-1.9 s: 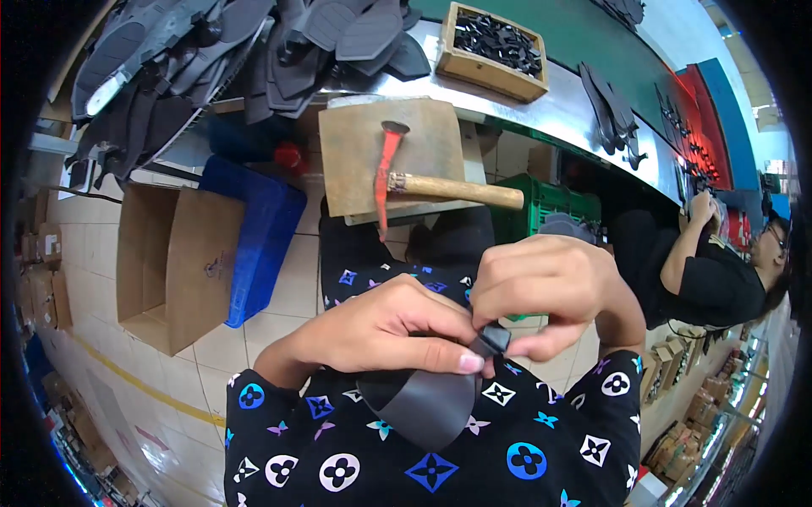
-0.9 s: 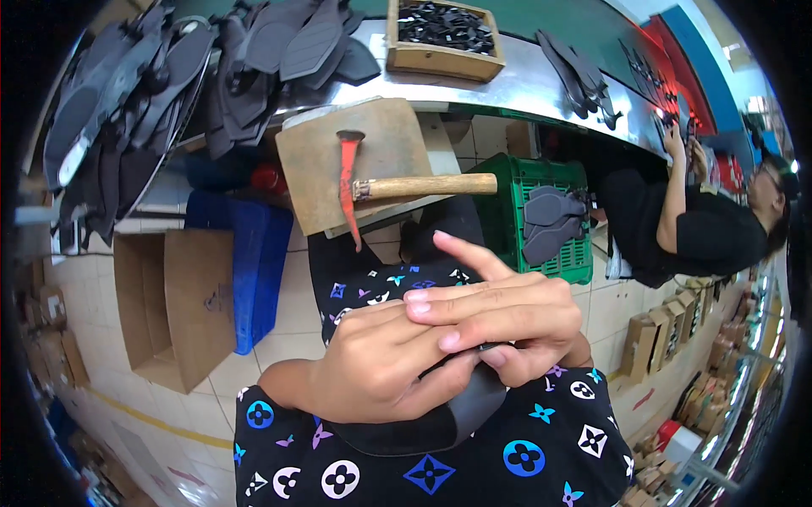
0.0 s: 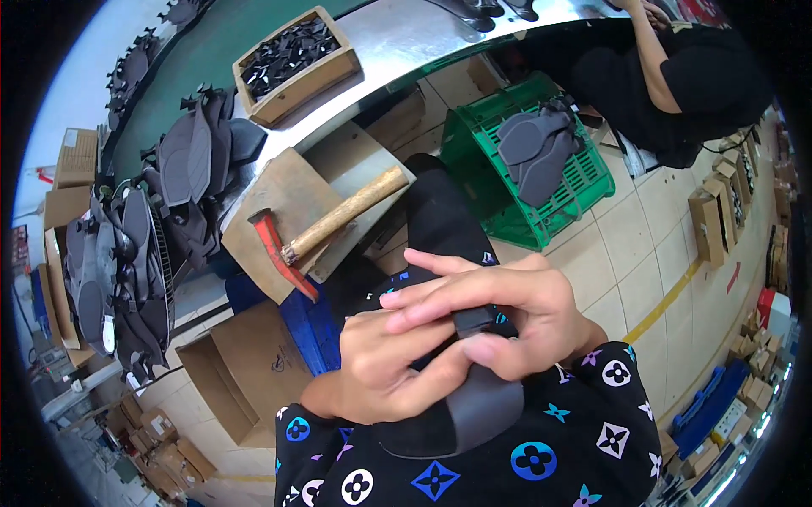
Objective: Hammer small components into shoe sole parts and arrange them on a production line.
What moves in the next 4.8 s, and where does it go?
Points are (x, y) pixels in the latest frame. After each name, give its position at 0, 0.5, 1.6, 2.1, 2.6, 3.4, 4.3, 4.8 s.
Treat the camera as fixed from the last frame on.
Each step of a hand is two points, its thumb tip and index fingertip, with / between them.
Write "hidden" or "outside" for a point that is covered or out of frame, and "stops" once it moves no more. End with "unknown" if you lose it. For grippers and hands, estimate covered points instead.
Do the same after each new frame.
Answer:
red-headed hammer with wooden handle: (315, 236) (315, 236) (315, 236) (356, 218) (478, 212) (387, 88) (248, 149) (250, 180)
dark gray heeled shoe sole: (472, 408) (471, 406) hidden (173, 168) stops
dark gray heeled shoe sole: hidden hidden outside (206, 296) (308, 250) hidden (332, 247) (343, 249)
small black heel tip: hidden hidden hidden hidden hidden (284, 134) (262, 186) (269, 199)
left hand: (466, 344)/(464, 320) (445, 365)/(438, 343) (207, 137)/(138, 107) (150, 283)/(154, 247) (294, 70)/(290, 63) (247, 153)/(250, 158) (277, 208)/(263, 196) (281, 207)/(267, 197)
right hand: (472, 348)/(421, 317) (434, 361)/(391, 338) outside (423, 208)/(397, 184) (457, 224)/(454, 223) (300, 178)/(294, 137) (256, 188)/(264, 180) (260, 197)/(249, 190)

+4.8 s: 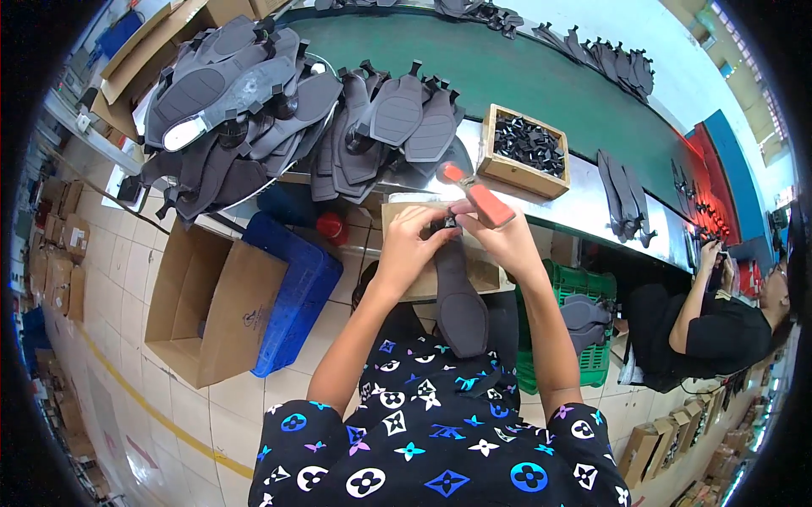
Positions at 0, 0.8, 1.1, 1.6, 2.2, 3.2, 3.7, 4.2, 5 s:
red-headed hammer with wooden handle: (481, 205) (496, 236) (582, 267) (492, 244) (477, 267) stops
dark gray heeled shoe sole: (459, 298) (457, 295) (454, 292) (457, 292) (465, 400) (482, 434) (496, 406) (394, 136) (408, 109)
small black heel tip: (450, 221) (447, 220) (446, 220) (463, 262) (492, 336) (520, 366) (536, 347) hidden hidden
left hand: (452, 234)/(445, 216) (451, 232)/(454, 217) (443, 250)/(410, 172) (439, 247)/(436, 215) (486, 364)/(491, 364) (512, 385)/(513, 405) (517, 364)/(520, 341) (396, 142)/(389, 114) (441, 227)/(410, 180)
right hand: (462, 217)/(456, 203) (490, 261)/(493, 245) (548, 282)/(552, 240) (494, 256)/(493, 224) (503, 331)/(466, 305) (553, 351)/(495, 369) (531, 350)/(522, 335) (629, 251)/(634, 245) (512, 272)/(486, 237)

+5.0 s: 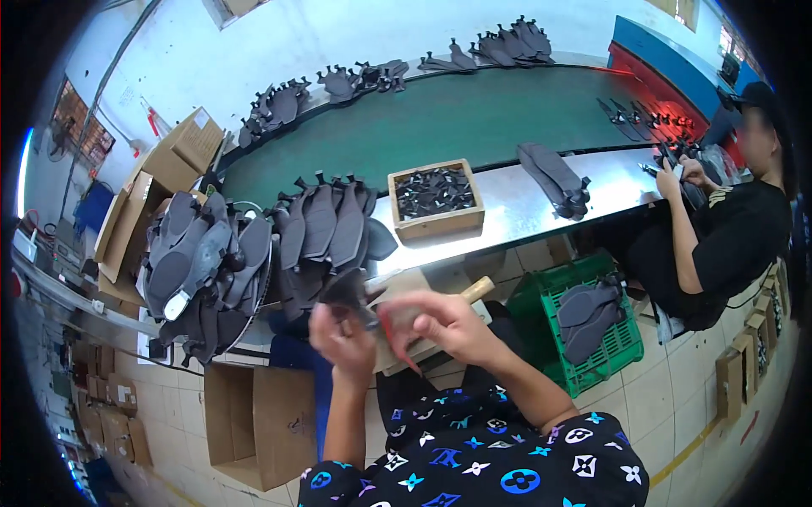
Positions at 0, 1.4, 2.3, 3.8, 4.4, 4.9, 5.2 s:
red-headed hammer with wooden handle: (409, 332) (568, 313) (404, 234) (386, 301) (409, 269) (411, 329) (411, 329)
dark gray heeled shoe sole: (348, 299) (409, 345) (412, 341) (427, 348) (428, 360) (444, 446) (456, 467)
small black heel tip: hidden hidden (384, 270) hidden (397, 308) (432, 386) (457, 408)
left hand: (356, 315)/(311, 294) (445, 194)/(440, 190) (388, 279)/(376, 268) (396, 312)/(354, 269) (398, 325)/(400, 314) (438, 409)/(451, 410) (456, 427)/(481, 419)
right hand: (414, 329)/(394, 306) (532, 320)/(524, 313) (398, 274)/(396, 265) (423, 320)/(415, 300) (423, 297)/(425, 283) (439, 367)/(414, 387) (462, 388)/(434, 416)

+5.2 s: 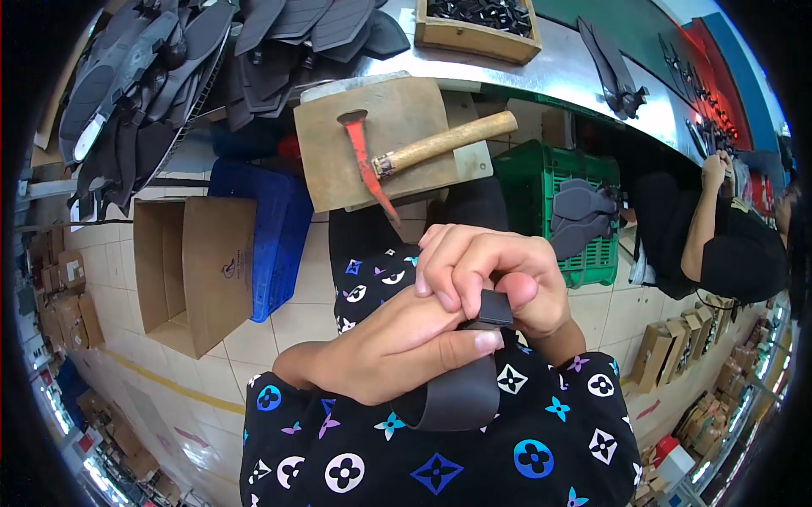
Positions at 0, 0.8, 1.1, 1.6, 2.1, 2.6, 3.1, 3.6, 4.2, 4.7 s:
red-headed hammer with wooden handle: (406, 157) (406, 157) (406, 157) (406, 157) (406, 157) (406, 157) (406, 157) (406, 157) (547, 263) (578, 234)
dark gray heeled shoe sole: (459, 387) (484, 353) (482, 339) (488, 364) (486, 363) (359, 40) (291, 13) stops
dark gray heeled shoe sole: hidden hidden hidden hidden hidden hidden (625, 76) (341, 44) (420, 181) (420, 181)
small black heel tip: (495, 308) hidden hidden (518, 297) hidden hidden hidden hidden hidden hidden
left hand: (489, 340)/(507, 323) (506, 305)/(505, 297) (507, 288)/(504, 296) (514, 315)/(514, 326) (508, 309)/(522, 280) (345, 17)/(352, 2) (300, 4)/outside (292, 69)/(287, 74) (419, 37)/(420, 29) (480, 14)/(480, 12)
right hand: (543, 290)/(453, 311) (501, 289)/(481, 273) (512, 275)/(488, 260) (527, 308)/(490, 283) (501, 293)/(484, 293) (644, 96)/(666, 103) (637, 80)/(648, 81) (452, 134)/(493, 42) (523, 251)/(530, 271) (559, 228)/(557, 242)

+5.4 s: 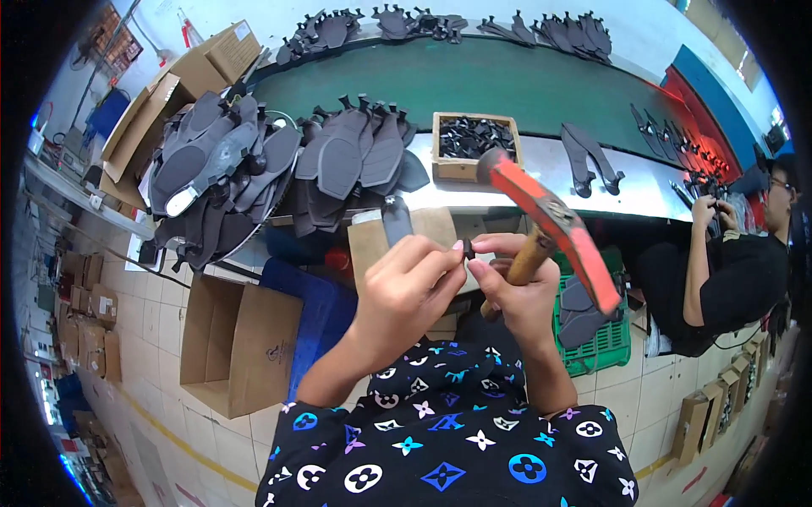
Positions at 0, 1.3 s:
red-headed hammer with wooden handle: (539, 243) (394, 215)
dark gray heeled shoe sole: (398, 228) (421, 297)
left hand: (459, 267)/(455, 259) (406, 227)/(398, 210)
right hand: (474, 269)/(478, 249) (412, 226)/(410, 215)

